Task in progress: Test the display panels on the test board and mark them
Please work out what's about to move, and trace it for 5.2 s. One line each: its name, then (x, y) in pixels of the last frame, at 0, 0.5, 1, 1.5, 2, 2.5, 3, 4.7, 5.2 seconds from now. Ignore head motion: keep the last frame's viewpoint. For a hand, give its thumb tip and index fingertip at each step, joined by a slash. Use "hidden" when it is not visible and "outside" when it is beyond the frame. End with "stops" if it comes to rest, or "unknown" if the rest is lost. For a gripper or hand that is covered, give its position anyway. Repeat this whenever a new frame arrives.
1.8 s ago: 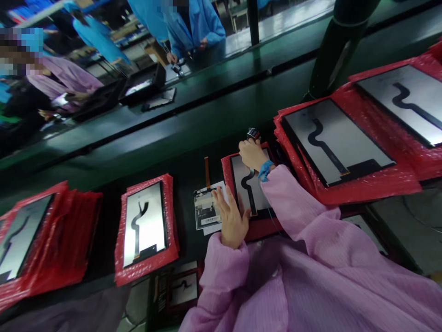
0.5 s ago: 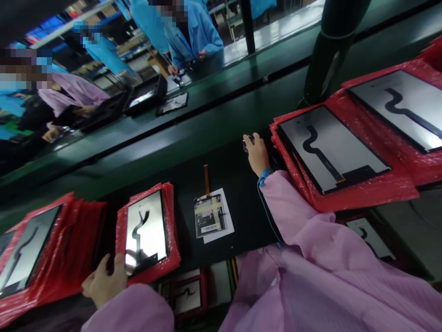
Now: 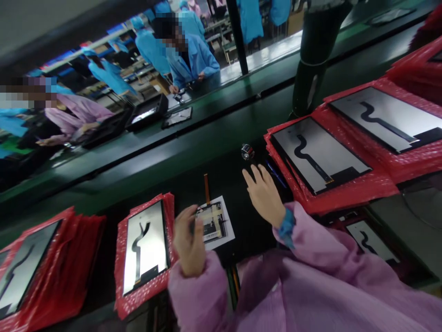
display panel with black flex cable: (318, 154) (318, 154) (287, 187) (246, 202) (251, 197) stops
red bubble sleeve: (322, 160) (322, 160) (297, 194) (254, 210) (256, 204) stops
blue marker pen: (276, 175) (276, 175) (276, 175) (276, 175) (273, 208) (274, 204) (267, 212) (367, 166) (308, 214)
blue pen cap: hidden hidden hidden hidden (267, 231) (243, 229) (244, 229) (240, 232) (261, 245)
left hand: (200, 219)/(197, 210) (291, 199)/(292, 192) (269, 202)/(265, 200) (243, 216)/(233, 206) (268, 236)/(273, 238) (242, 232)/(243, 229) (244, 233)/(244, 228) (244, 233)/(243, 232) (263, 247)/(270, 233)
right hand: (253, 185)/(245, 168) (316, 203)/(317, 200) (273, 259)/(267, 261) (277, 178)/(270, 174) (263, 223)/(266, 232) (263, 208)/(266, 211) (256, 215)/(263, 220) (333, 168)/(343, 178) (293, 218)/(295, 226)

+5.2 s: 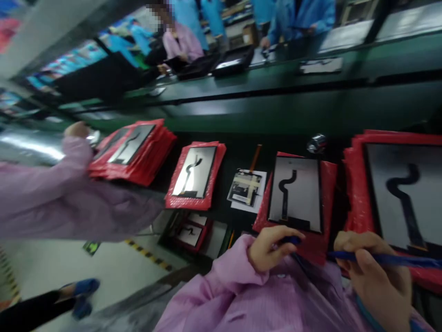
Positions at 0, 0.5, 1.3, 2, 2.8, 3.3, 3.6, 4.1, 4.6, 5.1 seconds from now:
blue marker pen: (383, 259) (335, 241) (330, 174) stops
orange ribbon cable: (256, 158) (256, 158) (256, 158) (256, 158) (256, 158) (260, 155) (261, 158) (254, 153) (266, 164) (265, 174)
left hand: (295, 245)/(303, 237) (303, 252)/(307, 239) (281, 220)/(274, 203) (277, 220)/(272, 203) (271, 211)/(271, 199) (256, 166)/(254, 153) (260, 159)/(256, 151) (261, 150)/(257, 153) (269, 165)/(270, 169) (270, 174)/(268, 178)
right hand: (361, 249)/(353, 257) (313, 233)/(295, 222) (330, 185)/(341, 167) (317, 194)/(314, 197) (318, 199)/(319, 193) (280, 190)/(289, 167) (281, 190)/(285, 168) (285, 174)/(296, 156) unknown

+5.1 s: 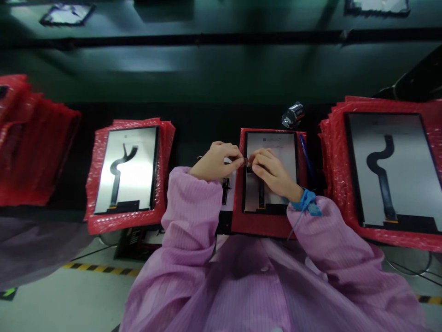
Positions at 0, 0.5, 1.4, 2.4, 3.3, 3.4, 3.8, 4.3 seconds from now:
left hand: (243, 160)/(240, 166) (243, 163)/(241, 169) (243, 164)/(241, 170) (246, 164)/(242, 168) (246, 159)/(242, 161) (218, 149)/(223, 153) (235, 204)/(231, 189) (237, 203)/(228, 189)
right hand: (252, 165)/(256, 173) (251, 163)/(254, 170) (249, 164)/(252, 171) (250, 164)/(252, 170) (248, 165)/(248, 168) (262, 161)/(255, 159) (285, 194)/(283, 183) (293, 202)/(294, 190)

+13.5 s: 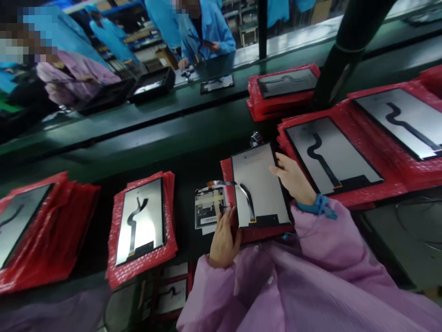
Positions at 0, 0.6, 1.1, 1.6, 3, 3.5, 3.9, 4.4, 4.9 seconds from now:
display panel with black flex cable: (260, 185) (256, 188) (256, 188) (256, 188) (191, 203) (138, 219) (134, 221) stops
red bubble sleeve: (257, 197) (257, 197) (257, 197) (257, 197) (173, 209) (134, 225) stops
orange ribbon cable: (216, 184) (219, 184) (225, 186) (220, 190) hidden (209, 171) stops
left hand: (237, 226)/(233, 208) (217, 182)/(219, 179) (224, 186)/(228, 190) (222, 189)/(222, 196) (181, 226)/(180, 222) (118, 239)/(115, 239) (113, 264)/(116, 259) (112, 250)/(99, 251) (210, 156)/(209, 149)

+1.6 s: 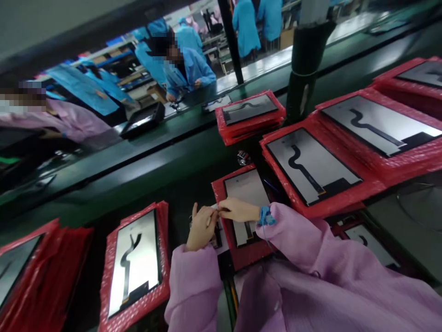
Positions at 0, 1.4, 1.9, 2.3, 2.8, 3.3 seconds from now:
display panel with black flex cable: (249, 207) (177, 237) (128, 261) (123, 264) stops
red bubble sleeve: (244, 216) (160, 245) (124, 267) (120, 269) stops
orange ribbon cable: (213, 212) hidden (200, 195) stops
left hand: (215, 212)/(216, 219) (173, 260)/(172, 256) (109, 286)/(107, 286) (104, 317)/(108, 311) (102, 301)/(87, 305) (198, 181)/(196, 174)
right hand: (219, 215)/(223, 216) (223, 173)/(216, 164) (245, 296)/(208, 322) unknown

